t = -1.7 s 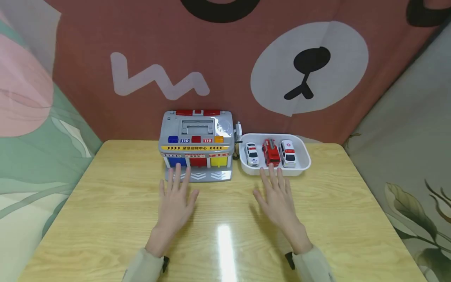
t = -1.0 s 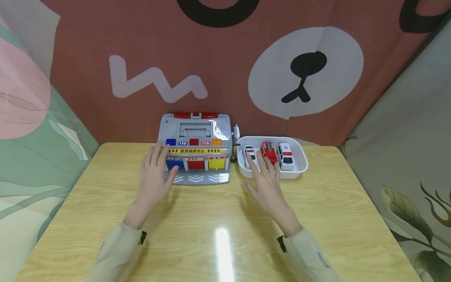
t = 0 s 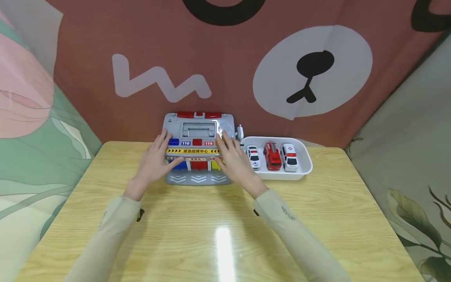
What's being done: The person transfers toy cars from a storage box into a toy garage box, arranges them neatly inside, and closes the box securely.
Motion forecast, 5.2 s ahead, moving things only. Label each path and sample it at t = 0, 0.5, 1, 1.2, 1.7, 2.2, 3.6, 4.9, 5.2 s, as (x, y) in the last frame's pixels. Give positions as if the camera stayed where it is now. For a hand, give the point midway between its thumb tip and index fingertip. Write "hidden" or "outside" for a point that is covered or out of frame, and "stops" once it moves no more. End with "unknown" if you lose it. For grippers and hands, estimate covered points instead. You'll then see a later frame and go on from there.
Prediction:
right hand: (217, 146) (218, 146) (218, 146) (218, 147) (218, 146) (219, 147) (289, 144) (289, 156) (289, 154)

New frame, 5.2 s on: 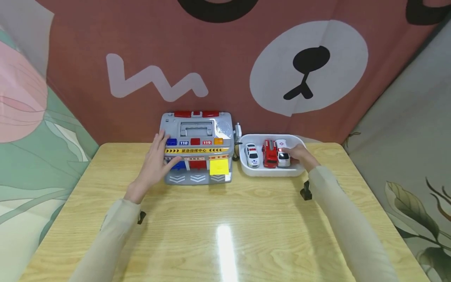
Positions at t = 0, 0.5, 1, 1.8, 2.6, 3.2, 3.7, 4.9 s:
white toy ambulance: (283, 153) (282, 151) (284, 146) (282, 151) (263, 170) (241, 185) (229, 185) (217, 182)
right hand: (287, 151) (287, 150) (290, 146) (289, 152) (271, 172) (249, 186) (236, 189) (226, 179)

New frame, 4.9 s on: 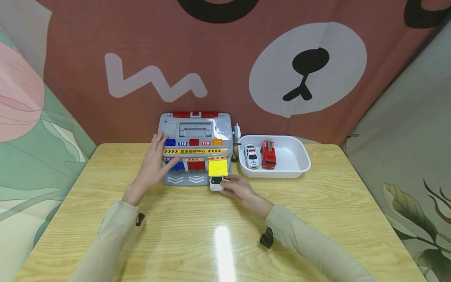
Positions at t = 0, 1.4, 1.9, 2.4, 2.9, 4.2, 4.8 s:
right hand: (225, 180) (225, 177) (232, 168) (231, 162) (232, 165) (217, 149) (211, 150)

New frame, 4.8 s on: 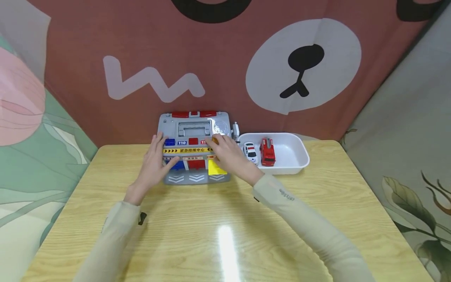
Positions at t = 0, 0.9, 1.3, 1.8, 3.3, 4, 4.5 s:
right hand: (210, 149) (212, 146) (211, 146) (212, 146) (209, 148) (194, 145) (190, 146)

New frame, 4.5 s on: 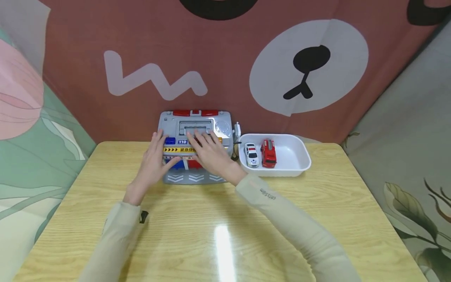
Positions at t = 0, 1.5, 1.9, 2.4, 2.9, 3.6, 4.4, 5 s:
right hand: (190, 145) (191, 146) (199, 141) (230, 140) (267, 141) (276, 153) stops

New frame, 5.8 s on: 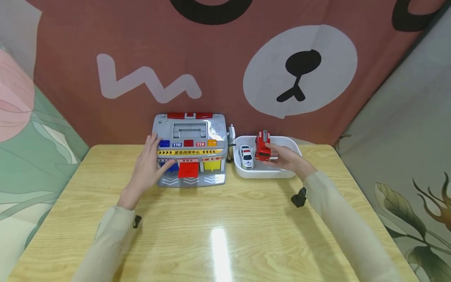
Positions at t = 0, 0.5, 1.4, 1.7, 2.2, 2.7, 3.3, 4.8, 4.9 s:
red toy fire truck: (263, 146) (255, 154) (235, 180) (229, 186) (219, 187) (203, 188) (191, 189) (190, 182) (189, 183)
right hand: (266, 146) (258, 156) (240, 182) (235, 187) (225, 188) (208, 188) (197, 186) stops

